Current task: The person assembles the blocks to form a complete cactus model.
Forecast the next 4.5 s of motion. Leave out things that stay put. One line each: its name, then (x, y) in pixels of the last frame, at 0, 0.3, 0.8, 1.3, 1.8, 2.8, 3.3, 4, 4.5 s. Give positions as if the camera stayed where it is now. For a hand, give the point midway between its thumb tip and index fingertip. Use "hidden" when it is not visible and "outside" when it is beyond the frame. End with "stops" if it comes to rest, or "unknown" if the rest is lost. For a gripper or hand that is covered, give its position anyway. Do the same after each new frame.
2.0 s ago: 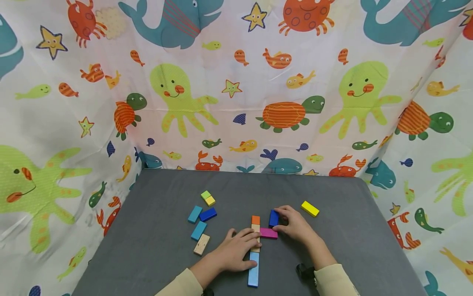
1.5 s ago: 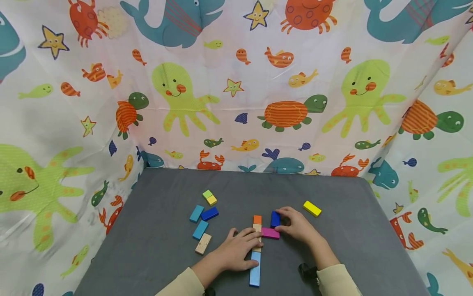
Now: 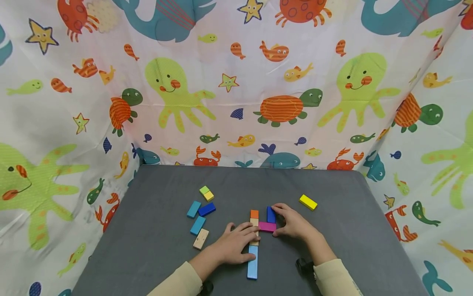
yellow rectangular block: (308, 202) (308, 202) (308, 203) (308, 203) (304, 205) (277, 197) (273, 199) stops
right hand: (272, 218) (271, 219) (293, 201) (308, 201) (304, 204) (278, 196) (273, 197) stops

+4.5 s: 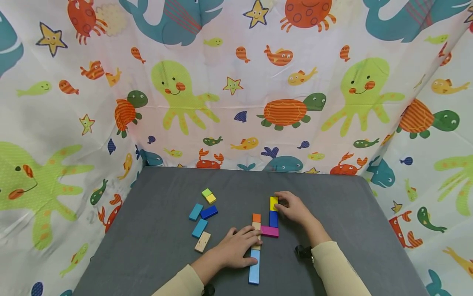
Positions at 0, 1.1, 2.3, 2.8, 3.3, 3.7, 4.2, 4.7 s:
short natural wood block: (203, 241) (203, 241) hidden (209, 241) (212, 241) (213, 240) (222, 231) (230, 221)
left hand: (263, 250) (266, 245) (213, 236) (216, 239) (216, 240) (216, 239) (225, 230) (234, 220)
right hand: (275, 199) (274, 212) unknown

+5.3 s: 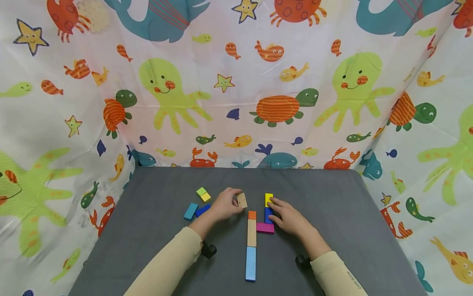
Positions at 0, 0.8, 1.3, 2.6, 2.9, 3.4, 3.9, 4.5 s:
short natural wood block: (242, 201) (253, 202) stops
teal rectangular block: (194, 226) (194, 226) (194, 226) hidden (197, 223) (200, 228) (210, 225) (233, 207)
left hand: (244, 200) (257, 201) (254, 202) (217, 210) (205, 218) (202, 228) (213, 224) (235, 206)

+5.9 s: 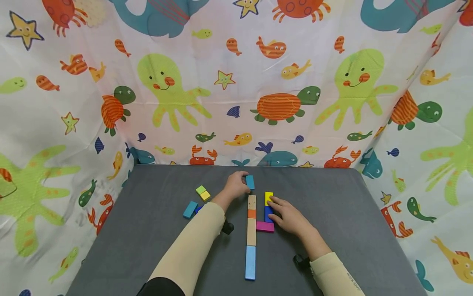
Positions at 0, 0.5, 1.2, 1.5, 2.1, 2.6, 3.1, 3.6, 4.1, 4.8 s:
small lime green cube: (200, 190) (200, 190) (200, 190) (200, 190) (200, 190) (200, 190) (201, 190) (200, 189) (195, 187) (205, 180)
left hand: (251, 181) (254, 184) (254, 186) (254, 186) (241, 183) (207, 182) (203, 187) (201, 188) (197, 186) (207, 180)

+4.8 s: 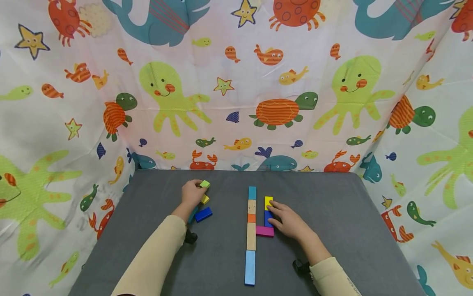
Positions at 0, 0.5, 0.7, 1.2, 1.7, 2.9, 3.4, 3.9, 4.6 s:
small lime green cube: (205, 184) (224, 179) (230, 177) (242, 180) (250, 182) stops
left hand: (207, 184) (225, 178) (231, 177) (244, 178) (251, 180) (253, 179) (251, 182) (247, 181) (223, 186)

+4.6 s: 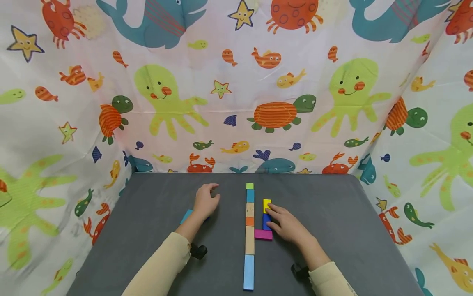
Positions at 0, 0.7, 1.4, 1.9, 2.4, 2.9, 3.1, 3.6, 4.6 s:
teal rectangular block: (186, 216) (187, 217) (189, 217) (193, 209) (220, 205) (234, 208) (237, 209) stops
left hand: (221, 189) (200, 201) (191, 216) (196, 209) (223, 205) (236, 207) (238, 209) (241, 210) (212, 210)

